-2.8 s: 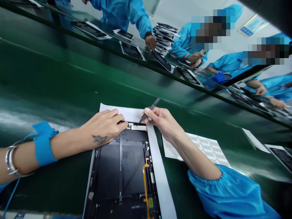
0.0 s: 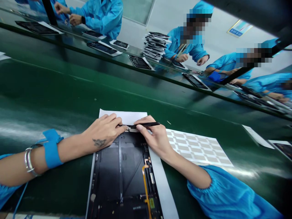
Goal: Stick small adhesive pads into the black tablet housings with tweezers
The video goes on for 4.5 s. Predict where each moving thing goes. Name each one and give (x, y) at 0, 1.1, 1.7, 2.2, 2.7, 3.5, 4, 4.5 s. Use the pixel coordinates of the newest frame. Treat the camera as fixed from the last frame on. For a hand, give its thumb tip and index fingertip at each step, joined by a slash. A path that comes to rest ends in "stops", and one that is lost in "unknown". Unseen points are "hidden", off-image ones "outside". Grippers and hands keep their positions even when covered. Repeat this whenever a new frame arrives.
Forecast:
black tweezers: (145, 125) (160, 120) (158, 120) (162, 116) (165, 117) (157, 124) (160, 123) (158, 122)
left hand: (119, 128)/(124, 128) (119, 129)/(130, 129) (119, 129)/(130, 129) (120, 130)/(129, 128) (122, 130)/(135, 131) (117, 129)/(130, 131) stops
right hand: (137, 125)/(134, 127) (154, 117)/(148, 122) (151, 118)/(147, 124) (158, 113)/(152, 119) (155, 119)/(149, 120) (153, 121)/(151, 128) (157, 118)/(153, 128) (153, 118)/(152, 127)

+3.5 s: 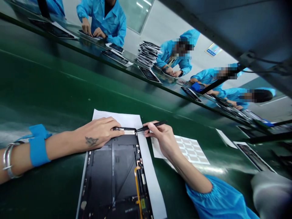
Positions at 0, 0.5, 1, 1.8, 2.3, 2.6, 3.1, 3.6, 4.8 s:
black tweezers: (150, 127) (153, 126) (151, 125) (142, 120) (120, 132) (128, 132) (140, 140) (145, 136) (130, 128)
left hand: (111, 131)/(124, 133) (112, 131)/(124, 133) (112, 131)/(124, 133) (118, 132)/(128, 129) (113, 131)/(118, 133) (114, 132)/(119, 132) (114, 131)/(119, 132) (115, 127)/(120, 128) (122, 119)/(114, 120)
right hand: (147, 124)/(144, 131) (150, 121)/(146, 130) (146, 121)/(145, 129) (142, 122)/(138, 124) (124, 132)/(124, 134) (133, 132)/(133, 134) (138, 139)/(130, 136) (143, 135)/(137, 134) (132, 128)/(125, 126)

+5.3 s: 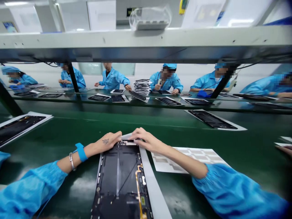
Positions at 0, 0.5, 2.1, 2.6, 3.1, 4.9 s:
black tweezers: (138, 139) (163, 154) hidden hidden hidden (211, 143)
black tablet housing on white sheet: (120, 181) (114, 106) (105, 110) (105, 110) (105, 110) hidden
black tablet housing on white sheet: (211, 119) (211, 119) (195, 116) (193, 115) (189, 114) hidden
left hand: (121, 139)/(117, 141) (100, 101)/(98, 103) (123, 134)/(126, 129) stops
right hand: (134, 141)/(129, 141) (166, 153)/(159, 153) (201, 122)/(203, 120) (192, 123)/(191, 121) (196, 121)/(197, 120) (221, 128)/(194, 139)

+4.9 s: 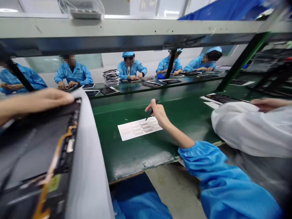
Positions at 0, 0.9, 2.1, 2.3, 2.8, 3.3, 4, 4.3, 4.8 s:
black tweezers: (152, 110) (128, 123) (124, 113) (116, 114) (106, 122) stops
small pale adhesive pad: hidden hidden (103, 122) (93, 124) (90, 131) stops
right hand: (152, 98)/(146, 111) (123, 123)/(127, 128) (119, 112)/(124, 115) (109, 115)/(116, 118) (100, 122)/(107, 127) stops

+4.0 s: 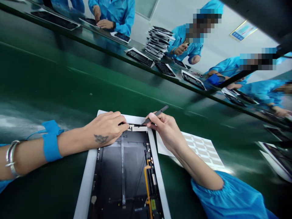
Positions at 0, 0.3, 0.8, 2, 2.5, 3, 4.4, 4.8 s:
black tweezers: (153, 116) (153, 116) (154, 116) (156, 121) (150, 131) (164, 122) (141, 123) (130, 128)
left hand: (122, 128)/(126, 127) (122, 127)/(127, 127) (122, 126)/(128, 127) (120, 125)/(129, 127) (121, 126)/(129, 126) (121, 127)/(132, 127) (126, 127)/(133, 124) (123, 131)/(123, 129)
right hand: (149, 113)/(147, 121) (148, 114)/(147, 122) (149, 114)/(148, 122) (150, 118)/(146, 123) (140, 130)/(138, 129) (156, 120)/(151, 125) (146, 123)/(141, 125) (134, 128)/(134, 130)

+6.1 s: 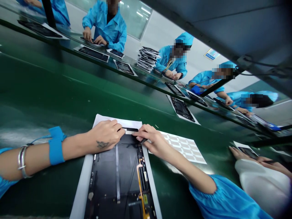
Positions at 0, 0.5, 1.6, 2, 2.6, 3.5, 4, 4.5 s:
black tweezers: (143, 141) (137, 140) (177, 135) (169, 130) (168, 108) (172, 99) (176, 89) (232, 141)
black tablet housing on white sheet: (120, 174) (120, 174) (131, 101) (119, 89) (106, 75) (106, 75) (106, 75) hidden
black tablet housing on white sheet: (182, 109) (182, 109) (182, 109) (182, 109) (171, 98) (158, 98) (153, 77) hidden
left hand: (117, 134)/(119, 133) (117, 134)/(118, 134) (114, 66)/(111, 69) unknown
right hand: (138, 137)/(132, 136) (136, 136)/(129, 136) (175, 133)/(168, 131) (169, 131)/(163, 127) (172, 108)/(167, 107) (147, 95)/(150, 95) (170, 86)/(159, 93) (249, 139)/(195, 132)

